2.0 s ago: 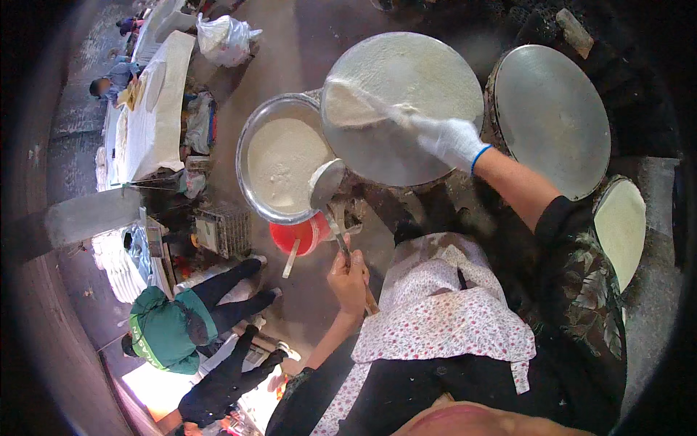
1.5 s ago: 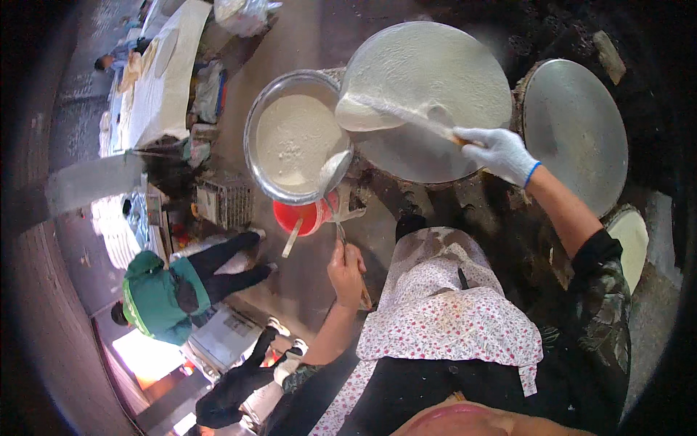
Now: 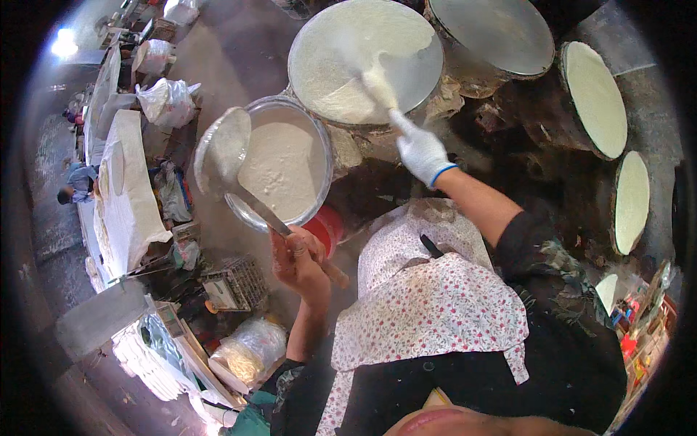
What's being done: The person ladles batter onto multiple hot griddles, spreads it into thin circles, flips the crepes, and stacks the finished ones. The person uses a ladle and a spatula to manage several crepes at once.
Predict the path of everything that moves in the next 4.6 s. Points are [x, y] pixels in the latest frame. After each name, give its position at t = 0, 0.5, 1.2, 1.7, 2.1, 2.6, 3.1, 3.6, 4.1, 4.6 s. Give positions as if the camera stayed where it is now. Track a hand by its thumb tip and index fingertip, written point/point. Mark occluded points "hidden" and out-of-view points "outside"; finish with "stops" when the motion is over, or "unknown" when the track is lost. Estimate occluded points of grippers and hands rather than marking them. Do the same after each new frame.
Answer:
metal ladle with wooden handle: [265, 213] [286, 219] [317, 188] [359, 142] [363, 129] [355, 83] [379, 109] [352, 137] [410, 47] [532, 1]
long flat spatula: [376, 87] [400, 92] [414, 98] [426, 40] [441, 55] [409, 45] [435, 50] [440, 64] [409, 98] [547, 46]
left hand: [292, 231]/[271, 205] [309, 246]/[291, 221] [339, 212]/[322, 184] [384, 179]/[368, 154] [383, 165]/[374, 143] [358, 89]/[354, 77] [378, 102]/[382, 97] [340, 139]/[365, 111] [392, 40]/[419, 32] outside
right hand: [397, 139]/[387, 113] [409, 131]/[404, 108] [434, 135]/[422, 114] [457, 80]/[447, 62] [456, 100]/[455, 85] [438, 73]/[431, 65] [459, 84]/[456, 73] [463, 109]/[459, 97] [446, 130]/[438, 112] [552, 94]/[556, 77]

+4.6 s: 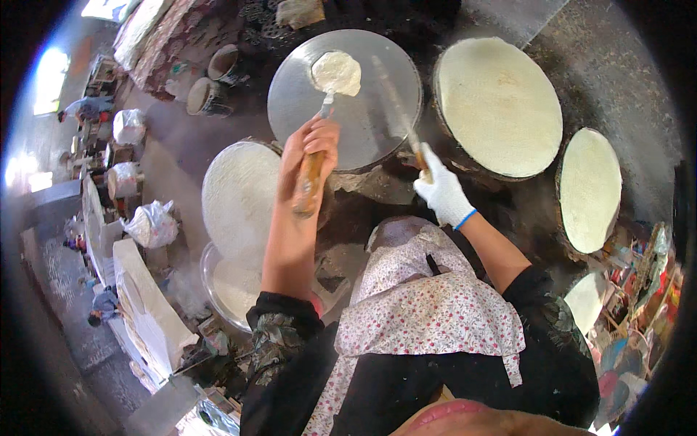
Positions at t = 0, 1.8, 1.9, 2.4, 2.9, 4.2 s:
metal ladle with wooden handle: [323, 120] [253, 186] [255, 183] [261, 175] [271, 192] [305, 201]
long flat spatula: [401, 114] [385, 86] [352, 80] [349, 64] [338, 70] [340, 88]
left hand: [317, 114]/[313, 124] [258, 205]/[251, 180] [260, 208]/[256, 182] [269, 198]/[258, 174] [286, 213]/[273, 194] [323, 222]/[304, 205]
right hand: [417, 182]/[424, 148] [381, 121]/[389, 109] [362, 124]/[367, 112] [369, 104]/[371, 99] [366, 106]/[366, 98] [370, 101]/[365, 94]

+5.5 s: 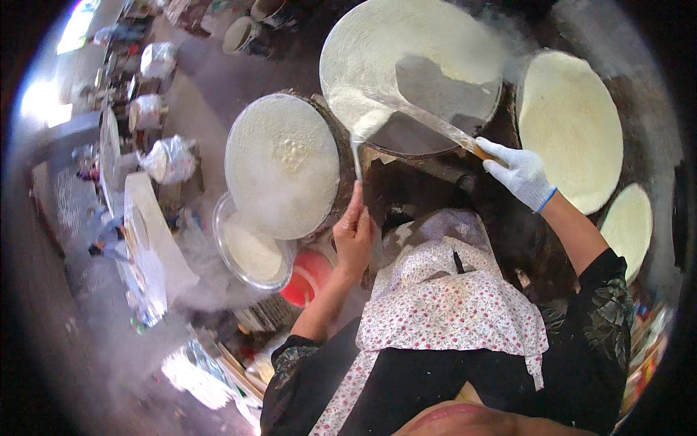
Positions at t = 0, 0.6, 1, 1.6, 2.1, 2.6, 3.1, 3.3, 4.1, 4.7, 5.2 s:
metal ladle with wooden handle: [359, 183] [201, 246] [229, 249] [279, 247] [323, 262] [355, 266] [381, 233] [381, 226] [333, 248] [315, 252] [349, 137]
long flat spatula: [433, 123] [352, 125] [346, 129] [399, 147] [441, 149] [475, 135] [466, 81] [489, 127] [475, 109] [446, 115] [451, 123]
left hand: [365, 208]/[356, 180] [216, 275]/[221, 233] [240, 268]/[250, 255] [285, 266]/[296, 258] [331, 283]/[343, 275] [366, 285]/[377, 276] [390, 262]/[400, 256] [387, 256]/[399, 251] [339, 272]/[351, 267] [320, 272]/[330, 263] [343, 135]/[354, 129]
right hand: [489, 161]/[481, 137] [363, 171]/[365, 141] [359, 173]/[362, 144] [400, 199]/[405, 175] [450, 185]/[453, 163] [477, 181]/[481, 157] [478, 145]/[480, 120] [481, 178]/[493, 158] [479, 149]/[486, 133] [451, 138]/[456, 125] [466, 165]/[470, 144]

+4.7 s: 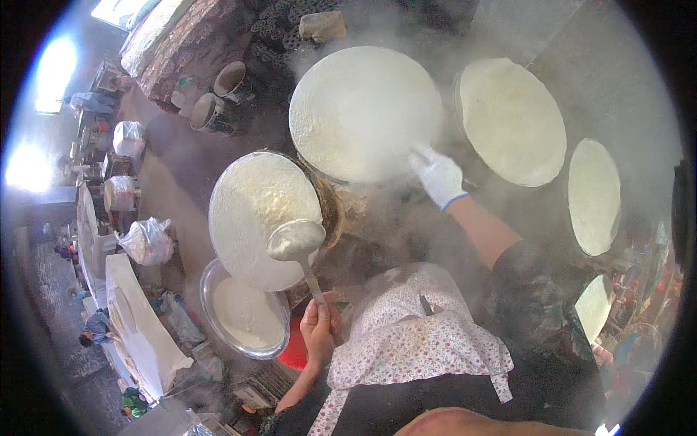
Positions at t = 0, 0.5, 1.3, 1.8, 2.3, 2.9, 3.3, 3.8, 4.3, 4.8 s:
metal ladle with wooden handle: [311, 281] [325, 164] [296, 224] [342, 211] [515, 143] [526, 153] [510, 179] [483, 193] [521, 197] [500, 211]
long flat spatula: [401, 136] [407, 143] [397, 146] [380, 200] [539, 154] [532, 152] [518, 174] [541, 171] [551, 142] [534, 66]
left hand: [320, 298]/[329, 290] [320, 163]/[328, 157] [284, 223]/[294, 216] [330, 203]/[357, 189] [515, 134]/[516, 139] [526, 143]/[527, 148] [509, 170]/[518, 156] [480, 194]/[491, 179] [519, 203]/[524, 186] [499, 217]/[499, 197]
right hand: [410, 153]/[412, 144] [429, 173]/[428, 156] [417, 183]/[416, 163] [399, 245]/[399, 225] [543, 202]/[546, 189] [545, 195]/[545, 180] [529, 217]/[529, 203] [533, 205]/[537, 191] [538, 181]/[534, 177] [550, 104]/[547, 107]

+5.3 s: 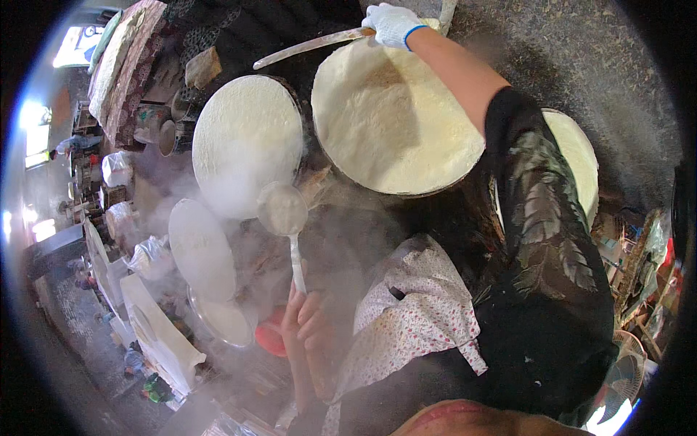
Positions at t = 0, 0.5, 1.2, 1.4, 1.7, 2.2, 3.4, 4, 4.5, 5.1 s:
metal ladle with wooden handle: [297, 272] [254, 248] [384, 265] [397, 263] [392, 269] [350, 301] [391, 425] [341, 402] [274, 359] [267, 372]
long flat spatula: [316, 45] [478, 85] [608, 178] [608, 177] [614, 184] [628, 307] [425, 411] [438, 396] [466, 258] [323, 315]
large thin crepe: [394, 111] [451, 40] [534, 174] [537, 177] [536, 175] [564, 220] [423, 426] stops
left hand: [292, 293]/[295, 309] [248, 267]/[266, 243] [371, 279]/[395, 251] [385, 282]/[402, 250] [382, 287]/[399, 252] [340, 314]/[362, 284] [383, 429]/[397, 423] [333, 406]/[353, 398] [270, 365]/[281, 350] [269, 378]/[263, 364]
right hand: [372, 39]/[366, 28] outside/[594, 9] [585, 207]/[584, 208] [593, 205]/[596, 204] [589, 201]/[590, 199] [598, 298]/[602, 290] [402, 421]/[404, 424] [404, 406]/[421, 406] [450, 297]/[460, 280] [362, 351]/[349, 333]

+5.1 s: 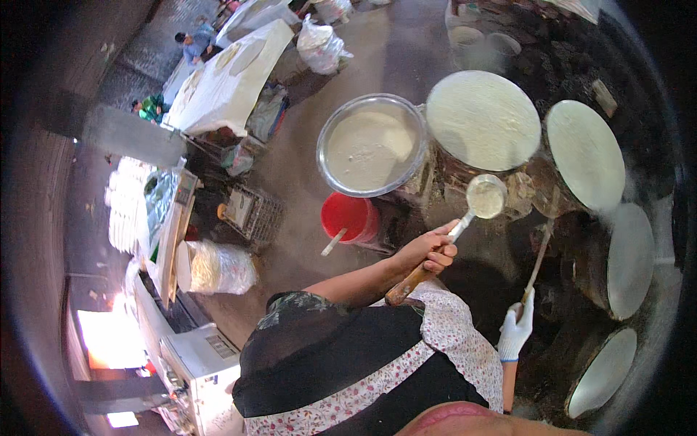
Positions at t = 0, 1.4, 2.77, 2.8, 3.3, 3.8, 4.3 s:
metal ladle with wooden handle: [455, 231] [314, 120] [453, 76] [480, 82] [645, 227] [632, 258] [666, 210]
long flat spatula: [539, 259] [330, 118] [537, 123] [556, 137] [635, 306] [619, 295] [633, 263]
left hand: [450, 237]/[463, 220] [313, 111]/[308, 118] [445, 67]/[441, 71] [477, 72]/[473, 76] [649, 221]/[651, 224] [624, 255]/[631, 259] [664, 215]/[669, 207]
right hand: [510, 316]/[528, 293] [340, 159]/[345, 142] [509, 190]/[526, 177] [527, 200]/[543, 189] [607, 323]/[614, 319] [599, 298]/[603, 303] [624, 255]/[626, 265]

